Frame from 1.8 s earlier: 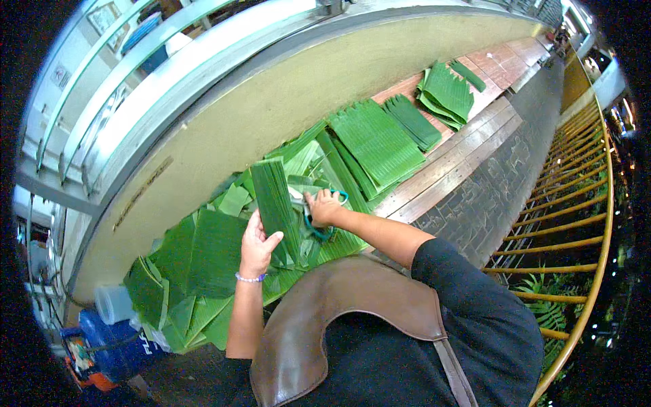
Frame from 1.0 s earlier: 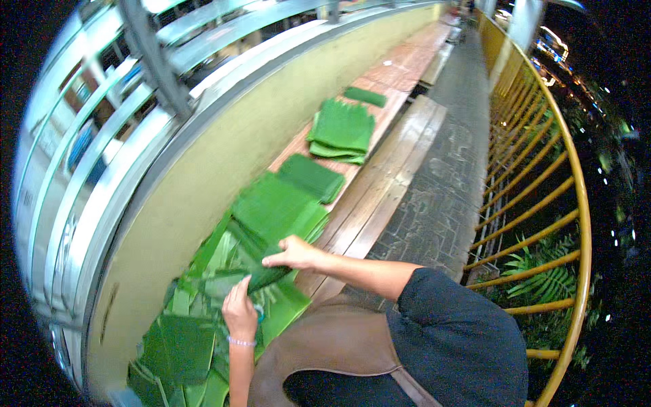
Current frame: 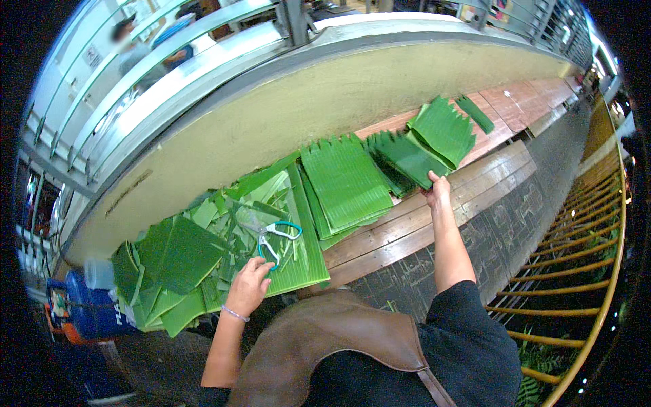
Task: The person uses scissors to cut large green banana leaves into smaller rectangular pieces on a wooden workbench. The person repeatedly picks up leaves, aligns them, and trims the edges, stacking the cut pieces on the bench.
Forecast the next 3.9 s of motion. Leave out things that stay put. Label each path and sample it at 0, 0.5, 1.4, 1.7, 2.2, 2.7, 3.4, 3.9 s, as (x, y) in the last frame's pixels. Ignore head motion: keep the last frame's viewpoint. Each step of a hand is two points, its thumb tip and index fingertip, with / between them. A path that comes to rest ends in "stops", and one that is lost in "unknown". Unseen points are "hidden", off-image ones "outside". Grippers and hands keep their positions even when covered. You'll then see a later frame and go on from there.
teal-handled scissors: (269, 231) (269, 231) (269, 231) (269, 231) (269, 231) (267, 231) (264, 224) (324, 186)
bunch of zigzag-edged leaf pieces: (409, 160) (394, 161) stops
dark green rectangular leaf sheet: (183, 254) (183, 254) (159, 240) (157, 257) stops
left hand: (269, 282)/(271, 265) (263, 294)/(264, 279) (189, 265)/(182, 250) (182, 281)/(178, 272) (197, 310)/(192, 302) (245, 310)/(242, 299) (250, 318)/(250, 306) (253, 303)/(260, 283)
right hand: (430, 170)/(432, 169) (423, 175)/(424, 185) (246, 279)/(246, 269) (283, 253)/(282, 235) (287, 251)/(285, 239) (281, 249)/(280, 232) (277, 224)/(280, 227) (341, 201)/(343, 192)

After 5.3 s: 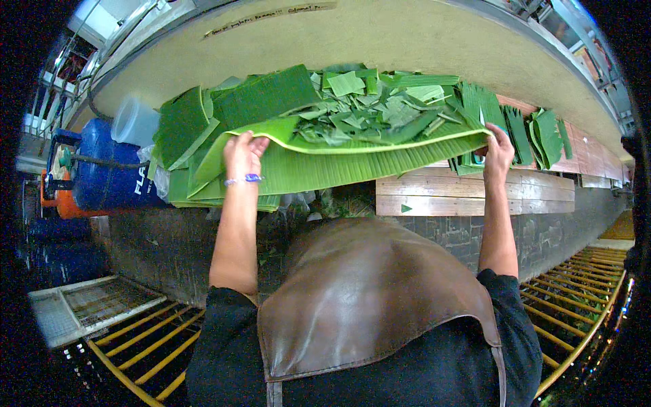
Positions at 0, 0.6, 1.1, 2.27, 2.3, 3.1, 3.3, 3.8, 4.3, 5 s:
large glossy green banana leaf: (356, 146) (348, 150) (343, 148) (341, 122) (341, 136) (331, 197) (329, 201) (311, 158) (294, 102) (311, 127)
large pale green banana leaf: (356, 168) (359, 156) (341, 160) (338, 166) (334, 179) (305, 277) (318, 283) (342, 217) (312, 212) (319, 193)
left hand: (249, 130)/(249, 129) (245, 176)/(257, 180) (233, 175)/(250, 171) (177, 148)/(186, 156) (182, 164)/(191, 172) (179, 218)/(161, 216) (181, 223)/(152, 205) unknown
right hand: (488, 135)/(486, 124) (495, 113)/(488, 101) (499, 89)/(494, 78) (555, 73)/(546, 62) (554, 83)/(544, 73) (531, 121)/(524, 113) (534, 132)/(527, 124) (594, 102)/(587, 86) (543, 159)/(544, 141) (445, 189)/(444, 171)

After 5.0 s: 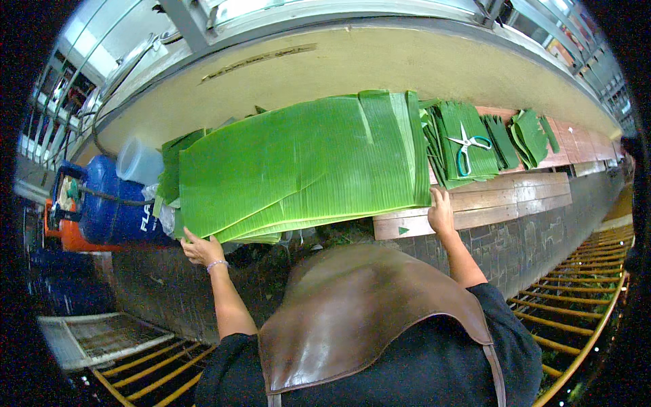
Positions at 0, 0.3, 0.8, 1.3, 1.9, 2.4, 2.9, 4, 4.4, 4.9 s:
teal-handled scissors: (466, 143) (466, 143) (464, 144) (468, 147) (453, 236) (428, 240) (423, 239) (431, 201) (430, 203) (524, 144)
large glossy green banana leaf: (305, 163) (313, 165) (313, 165) (313, 165) (320, 156) (313, 162) (314, 160) (343, 117) (326, 164) (345, 153)
large pale green banana leaf: (315, 219) hidden hidden hidden (418, 207) stops
left hand: (210, 238)/(183, 227) (290, 220)/(291, 201) (364, 222)/(371, 206) (374, 207)/(392, 190) (382, 198)/(395, 192) (381, 200)/(391, 196) (384, 183)/(394, 181) (414, 168)/(432, 154) (330, 233)/(338, 204) (233, 181)/(240, 174)
right hand: (437, 206)/(433, 189) (458, 163)/(459, 151) (460, 156)/(466, 136) (469, 152)/(471, 139) (453, 241)/(435, 241) (424, 243)/(417, 246) (411, 241)/(412, 246) (443, 216)/(416, 195) (422, 193)/(422, 195) (522, 126)/(521, 126)

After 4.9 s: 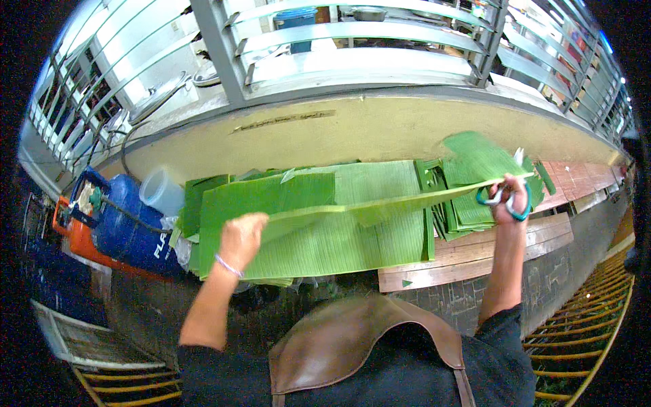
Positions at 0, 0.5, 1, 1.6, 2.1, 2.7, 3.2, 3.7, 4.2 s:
teal-handled scissors: (509, 189) (526, 191) (427, 264) (426, 256) (417, 265) (426, 269) (406, 306) (392, 287) (408, 268)
large glossy green banana leaf: (356, 209) (291, 195) (312, 235) (317, 228) (315, 223) (324, 224) (322, 219) (319, 219) (307, 216)
left hand: (260, 223)/(265, 218) (107, 186)/(111, 161) (234, 271)/(235, 257) (319, 269)/(324, 275) (313, 269)/(314, 270) (351, 270)/(359, 258) (362, 263)/(368, 255) (360, 263)/(367, 257) (350, 226)/(350, 224)
right hand: (508, 173)/(507, 174) (533, 180)/(527, 169) (417, 262)/(417, 258) (414, 254)/(419, 245) (408, 259)/(410, 260) (421, 264)/(418, 269) (400, 312)/(400, 310) (388, 287)/(388, 293) (399, 266)/(403, 275)

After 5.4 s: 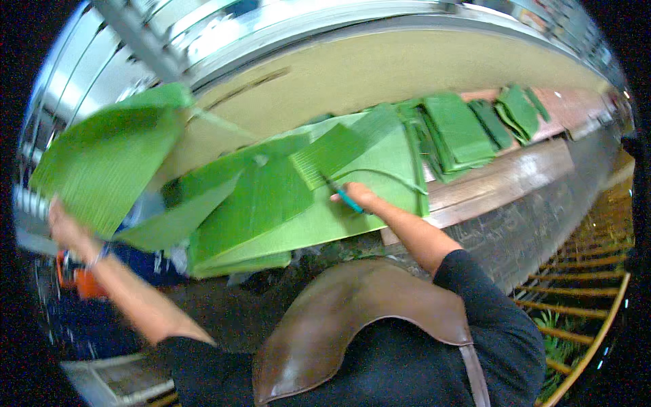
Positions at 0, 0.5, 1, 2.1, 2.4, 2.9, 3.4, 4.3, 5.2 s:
teal-handled scissors: (340, 192) (334, 197) (383, 202) (398, 203) (400, 198) (393, 182) (382, 154) (399, 192) (380, 265)
large glossy green banana leaf: (127, 178) (247, 107) (308, 171) (303, 180) (302, 183) (307, 192) (268, 168) (297, 181) (281, 190)
short rectangular banana leaf piece: (331, 153) (348, 151) (380, 125) stops
left hand: (59, 200)/(60, 194) (229, 185)/(230, 173) (311, 230)/(320, 210) (303, 247)/(308, 223) (278, 253)/(279, 243) (254, 207)/(249, 205) (189, 162)/(197, 153) (316, 242)/(326, 219) (321, 238)/(327, 230)
right hand: (330, 201)/(344, 197) (329, 194)/(329, 206) (367, 197)/(367, 196) (382, 212)/(391, 201) (384, 204)/(394, 196) (378, 186)/(385, 178) (365, 162)/(372, 151) (385, 200)/(397, 188) (373, 272)/(374, 271)

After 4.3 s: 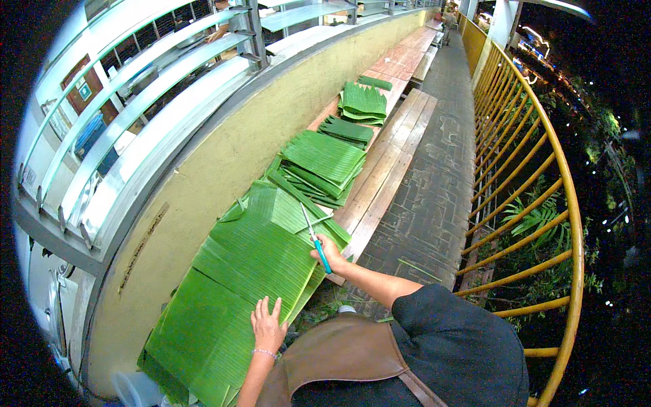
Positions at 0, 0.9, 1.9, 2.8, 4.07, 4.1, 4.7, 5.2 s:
teal-handled scissors: (315, 239) (348, 301) (340, 291) (322, 238) (329, 313) (330, 313) (332, 314) (324, 314)
large glossy green banana leaf: (234, 290) (228, 305) (236, 303) (146, 301) (223, 320) stops
left hand: (286, 324)/(278, 302) (287, 319)/(286, 309) (289, 320)/(293, 310) (149, 352)/(131, 341) (288, 320)/(287, 315) (288, 320)/(287, 315) (285, 318)/(282, 314) (287, 315)/(283, 310)
right hand: (310, 253)/(312, 238) (347, 310)/(347, 309) (339, 299)/(337, 299) (318, 230)/(315, 239) (330, 324)/(330, 317) (328, 322)/(329, 316) (334, 322)/(336, 320) (322, 325)/(322, 314)

